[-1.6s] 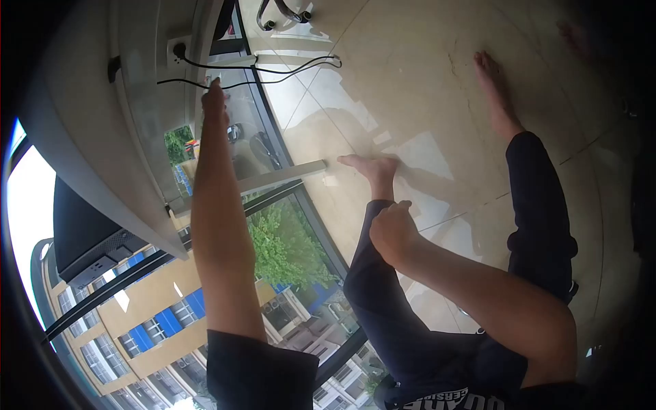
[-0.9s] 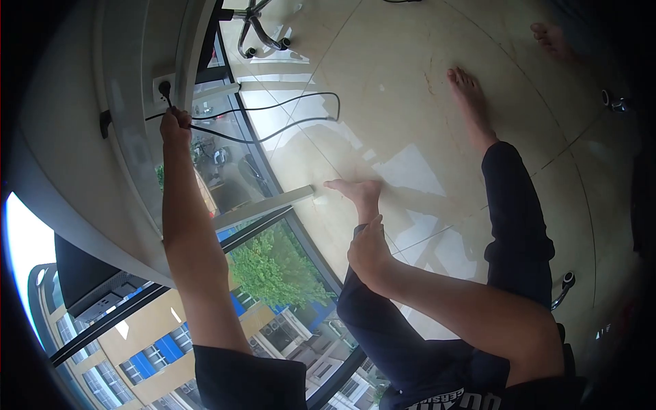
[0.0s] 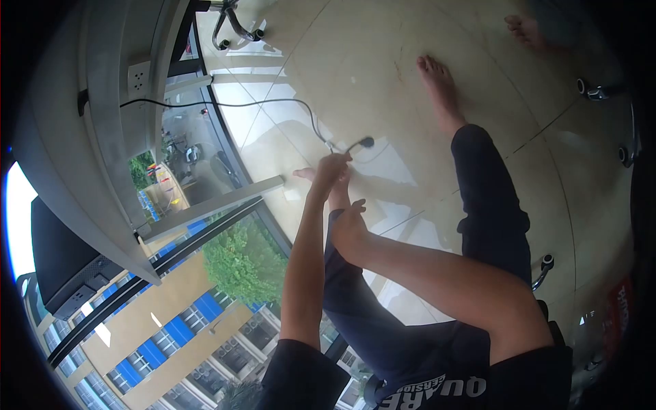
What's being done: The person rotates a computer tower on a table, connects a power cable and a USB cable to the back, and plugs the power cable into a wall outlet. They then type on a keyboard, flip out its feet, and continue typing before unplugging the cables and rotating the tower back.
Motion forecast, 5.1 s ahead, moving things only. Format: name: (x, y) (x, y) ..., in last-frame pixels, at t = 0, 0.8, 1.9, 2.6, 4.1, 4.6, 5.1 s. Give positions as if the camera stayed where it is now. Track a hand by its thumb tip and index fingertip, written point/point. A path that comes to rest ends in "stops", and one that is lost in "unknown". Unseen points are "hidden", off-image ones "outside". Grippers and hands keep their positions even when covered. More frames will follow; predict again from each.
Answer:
black computer tower: (70, 261) (70, 261) (70, 261) (70, 263) (76, 273) (79, 241) (69, 251)
thick black power cable: (302, 105) (77, 155) stops
left hand: (344, 155)/(350, 160) (154, 212)/(140, 192) (110, 321)/(108, 308) (80, 273)/(92, 291) (95, 283)/(102, 306) (82, 290)/(99, 306) (76, 296)/(98, 308)
right hand: (337, 192)/(338, 171) (222, 115)/(223, 133) (59, 143)/(98, 102) (109, 320)/(134, 281) (39, 151)/(44, 118) (42, 185)/(51, 182) (29, 208)/(40, 199)

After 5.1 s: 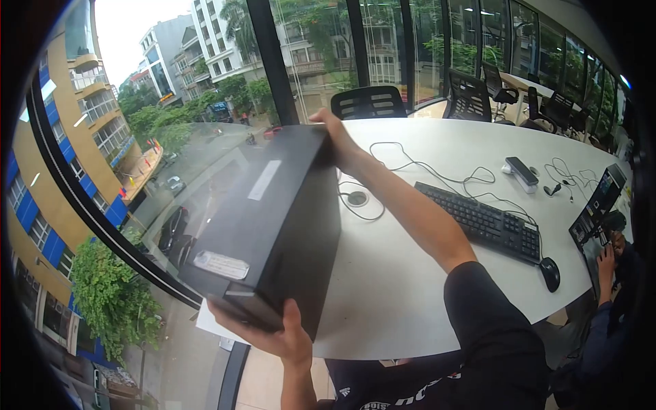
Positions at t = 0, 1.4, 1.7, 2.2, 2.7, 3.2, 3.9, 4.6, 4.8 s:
black computer tower: (275, 225) (335, 242) (338, 235) (335, 202) (328, 211) (345, 224) (368, 268) (325, 250) (331, 259)
thin black USB cable: (410, 161) (410, 161) (410, 161) (410, 161) (410, 161) (410, 161) (410, 161) (410, 161) (420, 301)
left hand: (290, 300)/(206, 301) (217, 281)/(219, 256) (202, 267)/(212, 241) (225, 181)/(247, 168) (228, 185)/(247, 175) (340, 310)/(302, 271) (354, 297)/(331, 275) (347, 312)/(316, 283) (350, 313)/(314, 281)
right hand: (313, 111)/(302, 129) (437, 252)/(422, 187) (414, 266)/(398, 207) (386, 273)/(415, 222) (372, 275)/(401, 214) (405, 270)/(390, 245) (392, 274)/(398, 265) (416, 282)/(408, 272) (421, 308)/(417, 303)

